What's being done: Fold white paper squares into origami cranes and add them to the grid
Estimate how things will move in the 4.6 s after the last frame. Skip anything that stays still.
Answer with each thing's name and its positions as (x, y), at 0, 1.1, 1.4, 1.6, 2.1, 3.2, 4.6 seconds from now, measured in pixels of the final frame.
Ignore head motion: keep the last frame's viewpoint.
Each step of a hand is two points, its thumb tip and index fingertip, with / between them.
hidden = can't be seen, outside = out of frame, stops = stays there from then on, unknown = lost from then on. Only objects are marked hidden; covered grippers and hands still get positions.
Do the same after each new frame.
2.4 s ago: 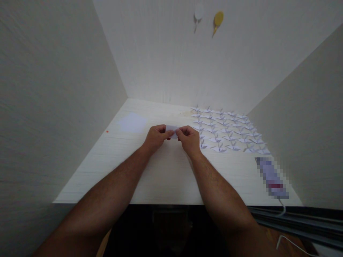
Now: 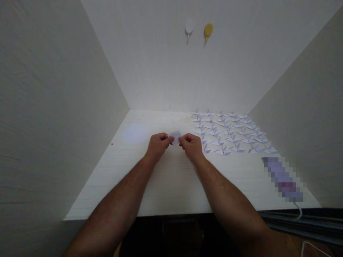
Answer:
small folded white paper square: (176, 138) (175, 138) (173, 140) (171, 143) (171, 145) (173, 135) (174, 137)
left hand: (174, 137)/(171, 143) (173, 136)/(171, 137) (173, 137)/(171, 138) (174, 137)/(171, 138) (173, 138)/(171, 139) (175, 140)/(170, 134) (177, 143)/(174, 138)
right hand: (179, 137)/(180, 143) (178, 138)/(179, 144) (176, 140)/(178, 146) (175, 142)/(177, 148) (175, 145)/(177, 149) (177, 139)/(180, 142) (180, 135)/(181, 137)

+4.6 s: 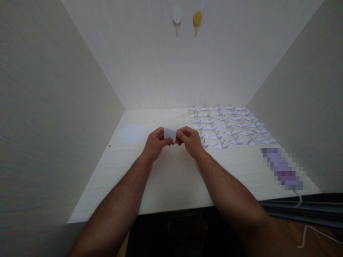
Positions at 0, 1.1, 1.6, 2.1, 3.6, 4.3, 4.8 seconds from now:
small folded white paper square: (170, 134) (171, 138) (169, 140) (168, 141) (174, 140) (171, 136) (173, 138)
left hand: (174, 140)/(171, 135) (170, 134)/(168, 137) (168, 134)/(166, 137) (168, 135)/(166, 137) (174, 137)/(171, 135) (168, 133)/(165, 132) (171, 135)/(167, 134)
right hand: (176, 132)/(177, 134) (174, 136)/(173, 135) (174, 139)/(170, 138) (174, 141)/(170, 140) (176, 134)/(176, 137) (170, 137)/(174, 137) (174, 133)/(177, 140)

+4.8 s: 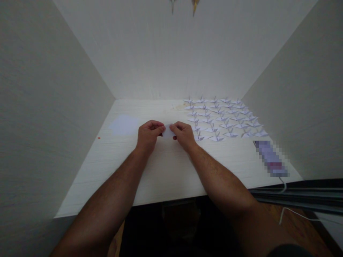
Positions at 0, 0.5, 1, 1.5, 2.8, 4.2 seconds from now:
right hand: (169, 125)/(172, 132) (169, 127)/(173, 124) (169, 128)/(172, 126) (169, 128)/(171, 128) (171, 132)/(169, 132) (166, 129)/(171, 133)

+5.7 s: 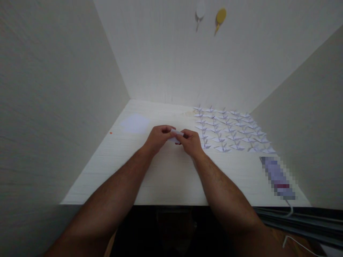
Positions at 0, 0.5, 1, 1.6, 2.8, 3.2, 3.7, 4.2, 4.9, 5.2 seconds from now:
right hand: (175, 134)/(176, 139) (174, 134)/(176, 140) (175, 134)/(178, 140) (178, 131)/(181, 136) (177, 137)/(177, 129) (177, 137)/(177, 136) (178, 136)/(179, 136) (178, 136)/(179, 136) (177, 134)/(179, 132) (178, 133)/(179, 136)

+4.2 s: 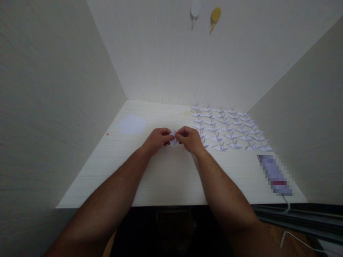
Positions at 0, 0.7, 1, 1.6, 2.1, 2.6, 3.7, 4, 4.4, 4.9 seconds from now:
small folded white paper square: (174, 138) (174, 137) (174, 134) (173, 133) stops
left hand: (175, 137)/(172, 138) (175, 136)/(172, 138) (173, 134)/(172, 136) (172, 132)/(171, 135) (172, 133)/(171, 135) (173, 133)/(171, 135) (175, 131)/(174, 131) stops

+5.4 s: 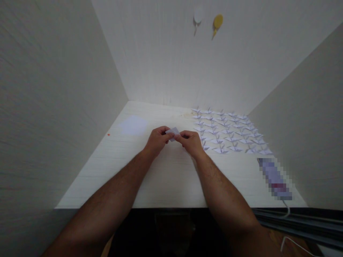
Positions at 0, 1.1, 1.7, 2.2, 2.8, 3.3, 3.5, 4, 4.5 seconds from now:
small folded white paper square: (174, 133) (172, 140) (173, 139) (173, 138) (173, 132) (180, 130) (177, 133) (174, 137) (174, 138)
left hand: (175, 134)/(171, 136) (175, 136)/(171, 138) (175, 134)/(171, 137) (175, 135)/(170, 137) (172, 129)/(168, 132) (178, 139)/(180, 131) (174, 132)/(172, 124) (175, 133)/(172, 135) (173, 131)/(171, 134)
right hand: (174, 136)/(176, 139) (171, 141)/(179, 148) (174, 138)/(180, 146) (173, 139)/(179, 147) (176, 134)/(178, 139) (182, 129)/(183, 132) (180, 133)/(181, 135) (178, 134)/(176, 133) (179, 135)/(175, 134)

